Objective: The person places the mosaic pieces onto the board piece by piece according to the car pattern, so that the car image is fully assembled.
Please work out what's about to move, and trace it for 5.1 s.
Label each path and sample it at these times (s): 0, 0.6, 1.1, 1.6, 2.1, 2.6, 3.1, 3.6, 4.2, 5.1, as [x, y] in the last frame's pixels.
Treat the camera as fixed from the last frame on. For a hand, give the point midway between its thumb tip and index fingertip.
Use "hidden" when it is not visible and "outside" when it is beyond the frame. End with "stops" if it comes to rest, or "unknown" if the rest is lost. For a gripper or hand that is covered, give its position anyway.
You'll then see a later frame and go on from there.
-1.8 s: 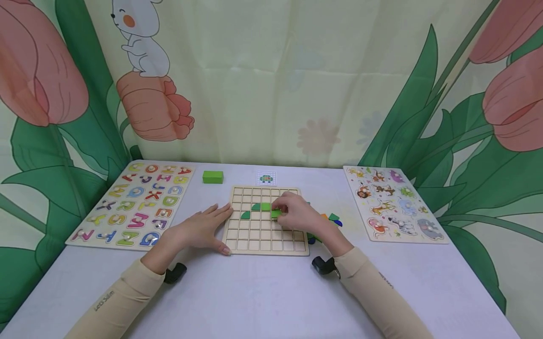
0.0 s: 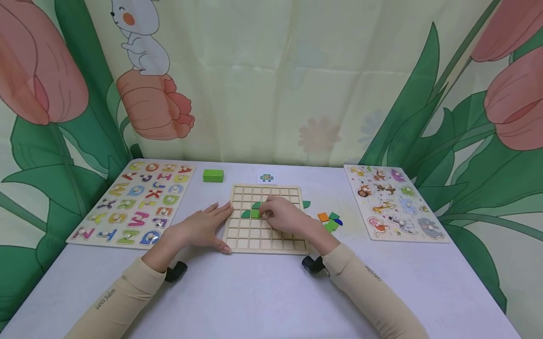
orange square piece: [323, 217] hidden hidden [323, 217] [324, 217] [324, 218] [316, 216] [302, 214] [279, 216] [267, 215]
right hand: [266, 218] [288, 212] [310, 213] [323, 217] [326, 218] [325, 220] [318, 219] [304, 217] [283, 218] [270, 217]

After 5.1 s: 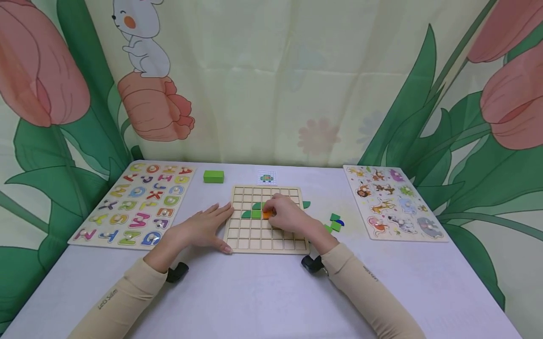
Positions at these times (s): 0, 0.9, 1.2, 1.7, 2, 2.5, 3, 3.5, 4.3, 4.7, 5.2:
red quarter-circle piece: [309, 219] [309, 219] [309, 219] [309, 219] [309, 219] [309, 219] [309, 219] [309, 214] [310, 216] [311, 214] [296, 214]
right hand: [270, 217] [270, 215] [269, 215] [271, 216] [278, 217] [296, 216] [308, 218] [308, 219] [310, 224] [310, 221] [295, 220]

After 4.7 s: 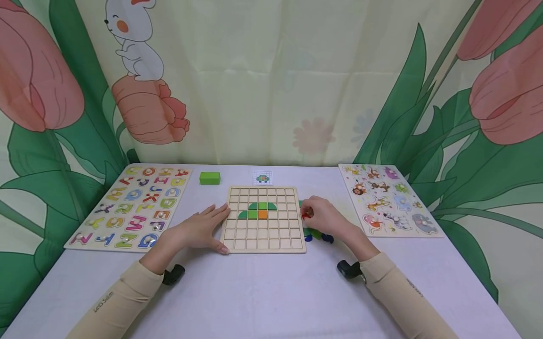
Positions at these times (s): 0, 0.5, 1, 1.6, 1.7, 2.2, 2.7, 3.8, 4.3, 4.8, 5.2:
red quarter-circle piece: [306, 213] [292, 213] [277, 212] [272, 214] stops
right hand: [305, 220] [291, 219] [278, 218] [276, 218] [276, 218] [278, 218] [292, 217] [330, 211] [333, 215] [332, 214] [328, 213]

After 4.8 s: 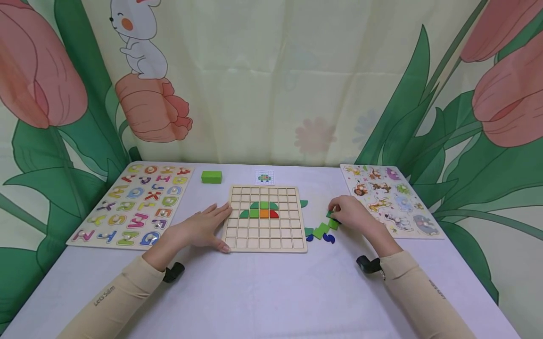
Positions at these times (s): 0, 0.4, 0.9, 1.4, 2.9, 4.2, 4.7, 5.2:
dark green quarter-circle piece: [330, 214] [326, 214] [324, 211] [324, 212] [298, 212] [285, 214] stops
right hand: [334, 214] [330, 213] [324, 215] [324, 216] [298, 216] [286, 218] [291, 218] [305, 220]

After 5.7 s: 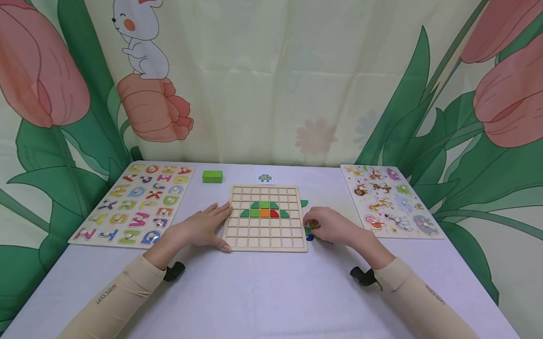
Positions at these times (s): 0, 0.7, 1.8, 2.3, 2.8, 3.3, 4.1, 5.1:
dark green quarter-circle piece: [308, 231] [308, 230] [309, 230] [309, 230] [310, 232] [310, 231] [313, 227] [288, 224]
right hand: [309, 230] [306, 234] [309, 235] [309, 234] [312, 235] [310, 235] [314, 231] [290, 225]

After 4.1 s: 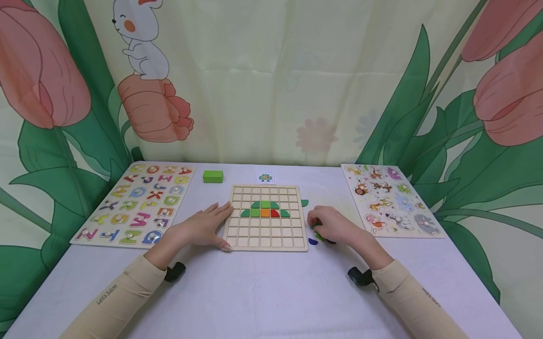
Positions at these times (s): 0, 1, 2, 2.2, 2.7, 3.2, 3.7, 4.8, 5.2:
dark green quarter-circle piece: [314, 227] [289, 224] [249, 221] [244, 221] stops
right hand: [315, 230] [290, 225] [251, 220] [247, 219] [246, 220] [246, 223] [248, 223] [271, 217] [289, 221]

